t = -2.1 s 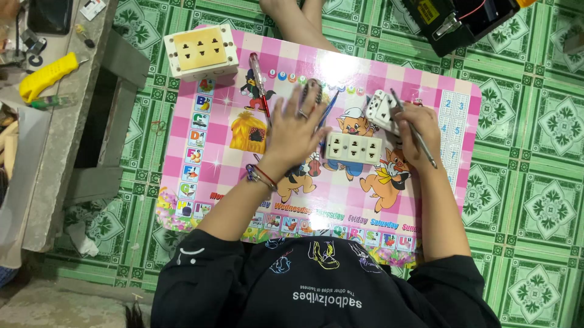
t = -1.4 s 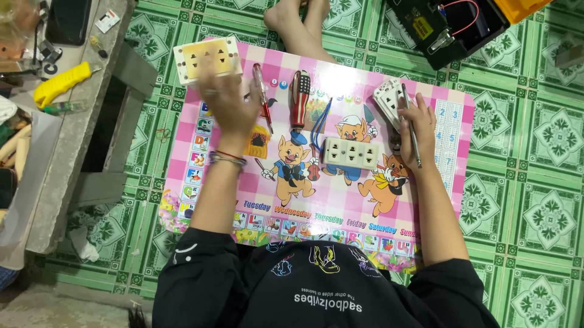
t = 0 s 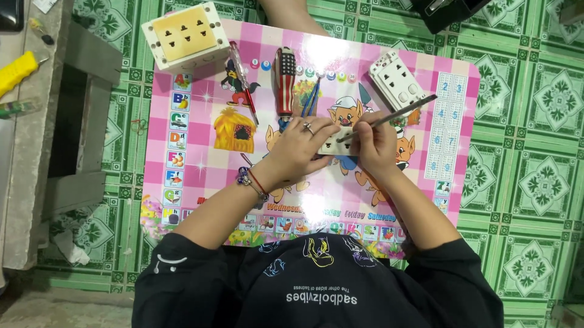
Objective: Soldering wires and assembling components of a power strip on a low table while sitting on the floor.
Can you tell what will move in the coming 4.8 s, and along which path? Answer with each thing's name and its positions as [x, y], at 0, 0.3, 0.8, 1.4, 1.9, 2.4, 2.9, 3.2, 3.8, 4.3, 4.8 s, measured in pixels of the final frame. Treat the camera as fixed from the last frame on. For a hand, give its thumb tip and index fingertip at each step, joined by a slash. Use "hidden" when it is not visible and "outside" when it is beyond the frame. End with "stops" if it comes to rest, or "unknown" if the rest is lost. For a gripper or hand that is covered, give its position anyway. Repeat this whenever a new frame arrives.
thin metal screwdriver: [387, 118] [387, 119] [379, 121] [368, 121] [379, 122] [371, 127] [376, 129] [374, 127] [371, 124] [368, 122] [354, 141]
left hand: [332, 158]/[339, 127] [333, 158]/[339, 129] [330, 162]/[338, 137] [330, 168]/[335, 141] [329, 169]/[338, 139] [329, 166]/[333, 141] [395, 170]/[409, 110] [384, 152]/[414, 141] [391, 146]/[396, 127] [350, 142]/[361, 126] [347, 150]/[349, 138]
right hand: [364, 123]/[357, 131] [356, 122]/[358, 130] [349, 127]/[352, 134] [333, 142]/[341, 140] [343, 137]/[345, 137] [337, 141]/[336, 136] [336, 150]/[335, 146] [344, 146]/[342, 141] [343, 151]/[348, 146] [336, 142]/[347, 146] [331, 148]/[336, 146]

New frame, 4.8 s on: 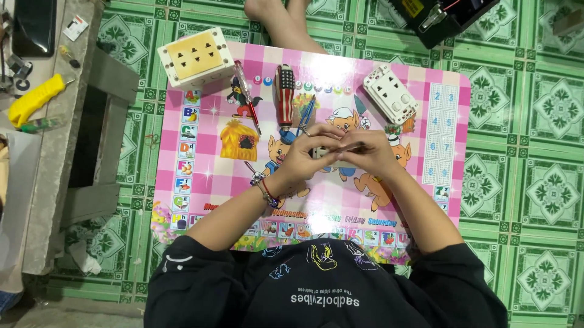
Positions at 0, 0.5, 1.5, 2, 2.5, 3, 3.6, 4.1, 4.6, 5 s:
thin metal screwdriver: [350, 147] [355, 157] [396, 124] [374, 165] [358, 156] [412, 175] [388, 165] [404, 163] [401, 145] [392, 138]
cream three-outlet socket cover: [325, 152] [325, 154] [337, 153] [337, 153] [336, 153] [339, 154] [338, 156] [273, 107] [284, 115] [280, 112]
left hand: [344, 155]/[346, 144] [344, 159]/[349, 152] [327, 136]/[328, 132] [301, 124]/[303, 121] [273, 143]/[276, 138] [344, 172]/[339, 134] [343, 173]/[335, 138] [261, 110]/[275, 99] [266, 121]/[291, 105] [259, 113]/[284, 107]
right hand: [330, 154]/[334, 152] [331, 155]/[338, 155] [355, 130]/[358, 125] [353, 133]/[346, 137] [344, 138]/[335, 145] [402, 136]/[396, 133] [380, 143]/[375, 143] [398, 151]/[396, 141] [394, 130]/[391, 138] [405, 126]/[379, 131]

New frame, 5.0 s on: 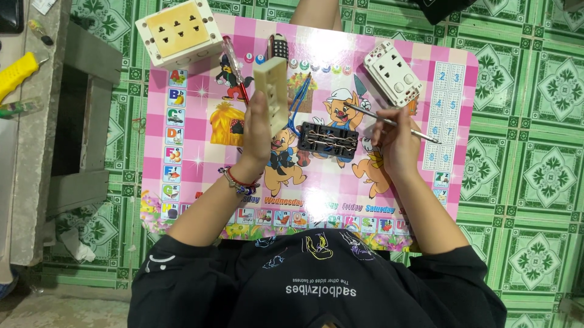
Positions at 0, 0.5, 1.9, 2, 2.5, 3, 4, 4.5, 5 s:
thin metal screwdriver: [392, 122] [391, 124] [372, 119] [370, 124] [367, 124] [372, 117] [378, 144] [373, 142] [375, 141]
cream three-outlet socket cover: [272, 94] [291, 102] [336, 142] stops
left hand: [248, 94]/[276, 87] [280, 107]/[292, 92] [342, 159]/[347, 132] [343, 160]/[348, 134] [341, 162]/[348, 129] [278, 128]/[277, 114] [320, 139]/[321, 138] [317, 137]/[318, 136] [316, 135]/[317, 134]
right hand: [406, 109]/[379, 114] [392, 131]/[388, 116] [355, 137]/[362, 139] [348, 137]/[359, 137] [364, 137]/[359, 146] [400, 129]/[369, 119] [395, 148]/[381, 148] [392, 146]/[378, 146] [396, 142]/[383, 144]

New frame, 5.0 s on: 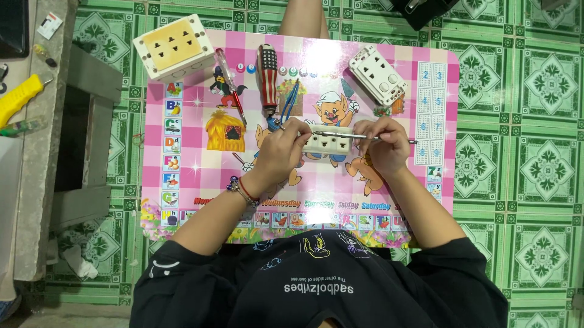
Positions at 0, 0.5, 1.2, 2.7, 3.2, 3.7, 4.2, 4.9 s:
thin metal screwdriver: [363, 137] [366, 137] [383, 138] [381, 140] [380, 135] [375, 137] [366, 140] [357, 133]
cream three-outlet socket cover: [325, 141] [325, 141] [323, 137] [325, 155] [325, 156] [323, 156] [325, 154] [324, 149]
left hand: [307, 135]/[308, 134] [309, 135]/[311, 136] [317, 145]/[317, 142] [324, 170]/[329, 140] [323, 170]/[328, 140] [320, 170]/[327, 139] [348, 161]/[353, 137] [349, 148]/[356, 143]
right hand: [385, 138]/[372, 141] [384, 134]/[372, 139] [350, 143]/[345, 138] [350, 148]/[346, 148] [344, 142]/[344, 145] [342, 143]/[341, 145] [338, 148]/[340, 148] [337, 148]/[338, 145]

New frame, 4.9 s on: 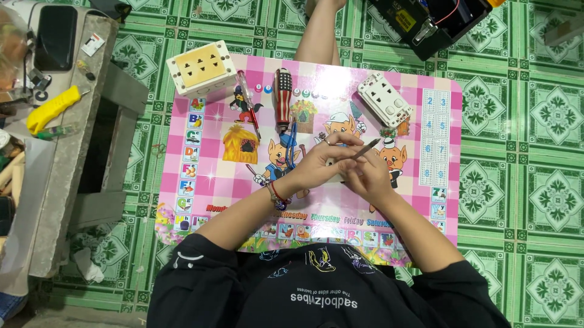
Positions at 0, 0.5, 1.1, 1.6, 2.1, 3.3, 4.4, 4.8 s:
left hand: [355, 163]/[362, 159] [356, 164]/[363, 150] [353, 161]/[357, 155] [355, 161]/[359, 157] [353, 156]/[360, 156] [350, 155]/[356, 156] [349, 159]/[355, 163] [346, 150]/[353, 164]
right hand: [344, 163]/[346, 161] [344, 163]/[342, 159] [343, 164]/[347, 159] [343, 164]/[346, 156] [392, 289]/[384, 296] [364, 275]/[363, 269] [346, 165]/[338, 142] [343, 163]/[336, 144]

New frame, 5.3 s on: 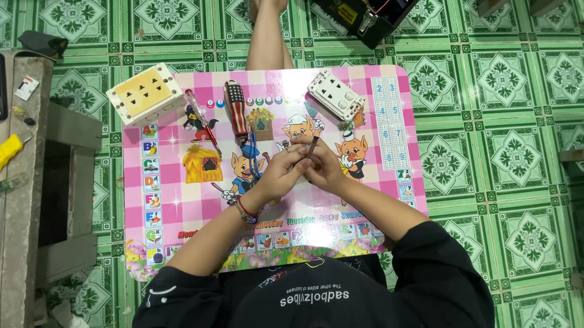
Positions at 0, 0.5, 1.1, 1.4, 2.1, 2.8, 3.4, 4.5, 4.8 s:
cream three-outlet socket cover: hidden hidden hidden [305, 176] [305, 172] [301, 172] [297, 167] stops
left hand: [311, 158]/[318, 164] [307, 158]/[314, 163] [310, 160]/[317, 165] [311, 157]/[320, 156] [310, 158]/[315, 155] [309, 159]/[309, 154] [312, 161]/[317, 154] [314, 165]/[311, 149] [312, 163]/[314, 156]
right hand: [300, 164]/[298, 150] [297, 168]/[300, 142] [297, 163]/[298, 143] [316, 164]/[307, 135] [328, 148]/[309, 141] [319, 152]/[304, 143] [306, 162]/[308, 161] [301, 163]/[305, 163] [298, 163]/[310, 163]

